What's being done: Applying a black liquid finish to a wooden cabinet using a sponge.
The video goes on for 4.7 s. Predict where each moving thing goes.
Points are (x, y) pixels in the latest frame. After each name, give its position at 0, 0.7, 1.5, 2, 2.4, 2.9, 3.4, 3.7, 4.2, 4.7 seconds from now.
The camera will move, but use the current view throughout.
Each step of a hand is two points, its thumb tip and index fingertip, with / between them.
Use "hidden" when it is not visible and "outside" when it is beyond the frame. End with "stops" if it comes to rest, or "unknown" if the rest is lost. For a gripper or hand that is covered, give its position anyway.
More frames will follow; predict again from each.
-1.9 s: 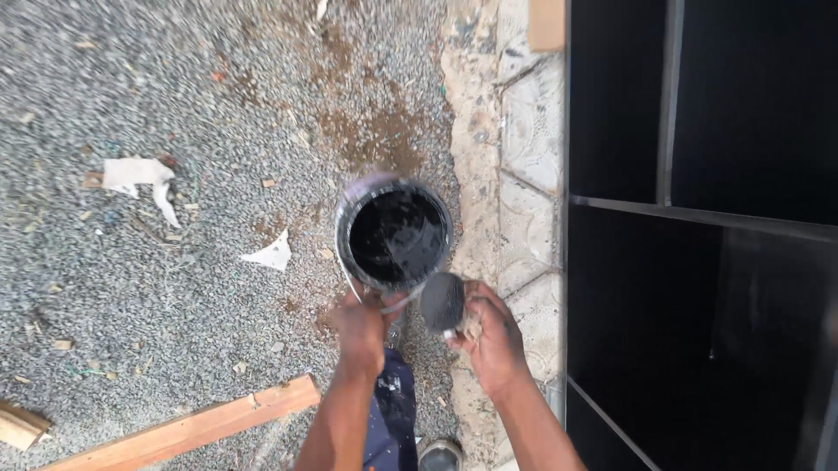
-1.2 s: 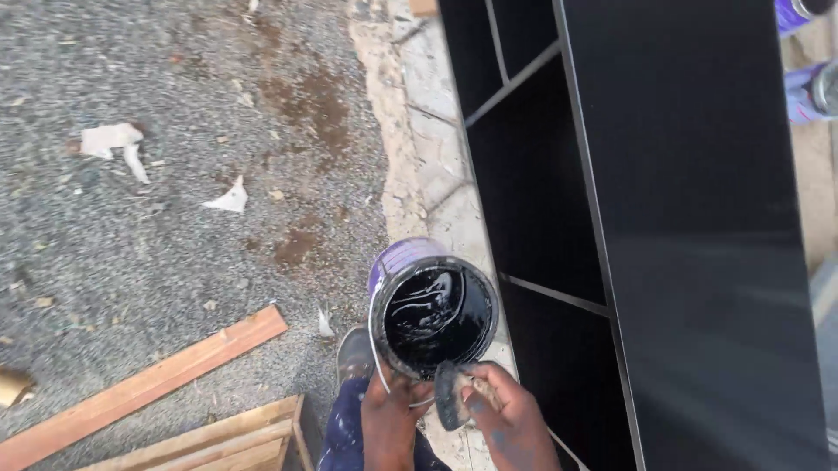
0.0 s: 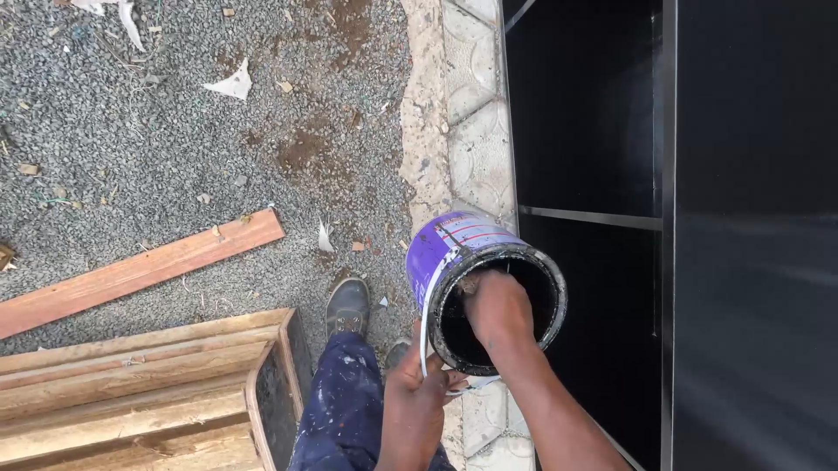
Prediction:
purple paint can: (482, 290) (447, 264) (412, 246) (378, 225) (354, 186) (337, 180) (337, 180) (337, 180) hidden hidden
black-stained sponge: (469, 285) (439, 282) (410, 276) (401, 261) (389, 227) (455, 250) (549, 281) (567, 251) (576, 231) (576, 228)
left hand: (440, 362)/(421, 319) (408, 325)/(389, 280) (380, 296)/(363, 260) (346, 253)/(330, 236) (340, 227)/(324, 226) (389, 232)/(403, 238) (501, 265)/(509, 262) (516, 272)/(521, 264) (521, 257)/(527, 247) (528, 260)/(538, 252)
right hand: (479, 299)/(469, 301) (455, 272)/(445, 261) (421, 266)/(414, 266) (399, 243)/(406, 257) (399, 219)/(399, 215) (459, 251)/(461, 249) (552, 280)/(555, 279) (567, 248)/(575, 244) (579, 230)/(574, 227) (645, 211)/(644, 210)

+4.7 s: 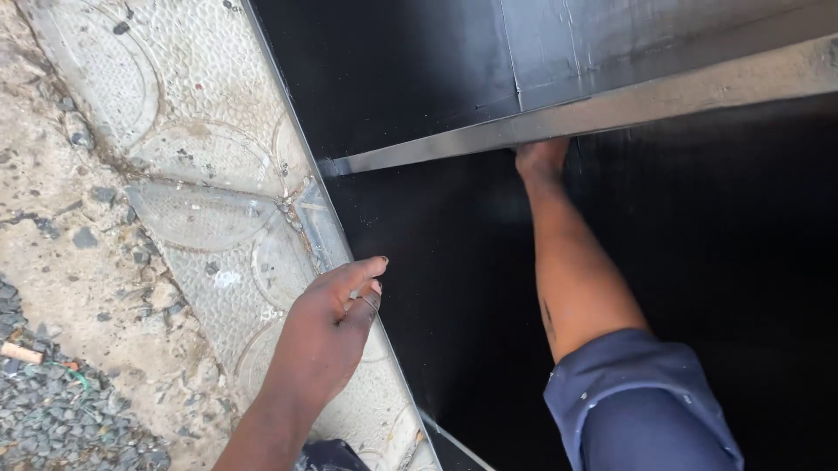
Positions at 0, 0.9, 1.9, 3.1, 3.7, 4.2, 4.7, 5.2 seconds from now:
black-stained sponge: (433, 183) (430, 172) (512, 153) (382, 259) (492, 238) (510, 251) (370, 374) (496, 275)
left hand: (371, 292)/(384, 261) (339, 245)/(358, 244) (370, 244)/(389, 254) (290, 222)/(324, 254) (305, 257)/(316, 294) (349, 286)/(350, 320) (357, 288)/(366, 321) (373, 301)/(391, 326)
right hand: (519, 130)/(514, 128) (437, 179)/(433, 164) (518, 149)/(524, 153) (381, 265)/(387, 267) (505, 233)/(504, 231) (518, 250)/(520, 250) (371, 385)/(364, 372) (509, 268)/(510, 267)

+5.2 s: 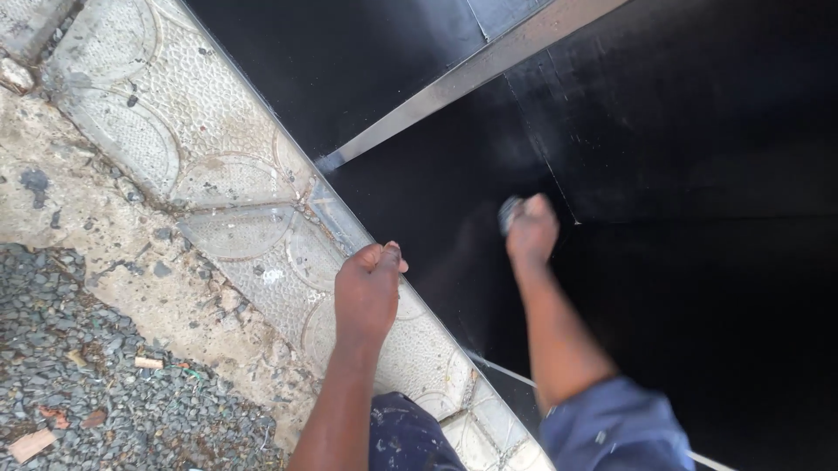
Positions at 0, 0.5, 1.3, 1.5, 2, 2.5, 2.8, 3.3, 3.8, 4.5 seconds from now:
purple paint can: hidden outside outside outside (120, 216) (129, 211) (130, 211) (121, 209) (155, 177) (157, 157)
black-stained sponge: (512, 215) (195, 292) (20, 442) (167, 407) (137, 224) (143, 203) (126, 214) (179, 244) (174, 230) (257, 200)
left hand: (390, 258)/(409, 274) (77, 316)/(101, 305) outside (53, 380)/(50, 337) (169, 328)/(177, 301) (84, 342)/(150, 313) (80, 340)/(142, 312) (54, 319)/(127, 293) (56, 289)/(127, 270) (51, 312)/(135, 276)
right hand: (522, 205)/(524, 204) (194, 285)/(198, 263) (22, 433)/(9, 386) (154, 400)/(161, 358) (158, 244)/(137, 194) (162, 211)/(150, 205) (146, 233)/(171, 215) (151, 231)/(165, 217) (157, 200)/(166, 203) (235, 174)/(241, 162)

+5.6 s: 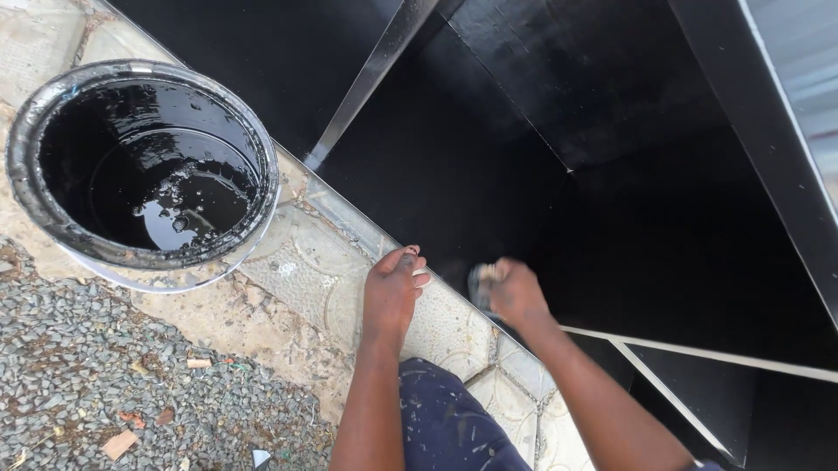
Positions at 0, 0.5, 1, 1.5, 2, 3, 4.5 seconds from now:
purple paint can: (144, 170) (144, 170) (144, 170) (144, 170) (144, 170) (144, 170) (174, 172)
black-stained sponge: (483, 285) (487, 286) (550, 172) (500, 266) (499, 232) (518, 198) (327, 321)
left hand: (412, 257)/(417, 247) (456, 258)/(459, 248) (440, 251)/(451, 239) (444, 253)/(450, 245) (437, 245)/(443, 234) (388, 242)/(397, 250) (188, 321)/(217, 284)
right hand: (483, 283)/(488, 288) (495, 281)/(501, 287) (553, 164)/(557, 160) (514, 266)/(516, 266) (506, 234)/(510, 230) (518, 204)/(526, 195) (360, 306)/(349, 282)

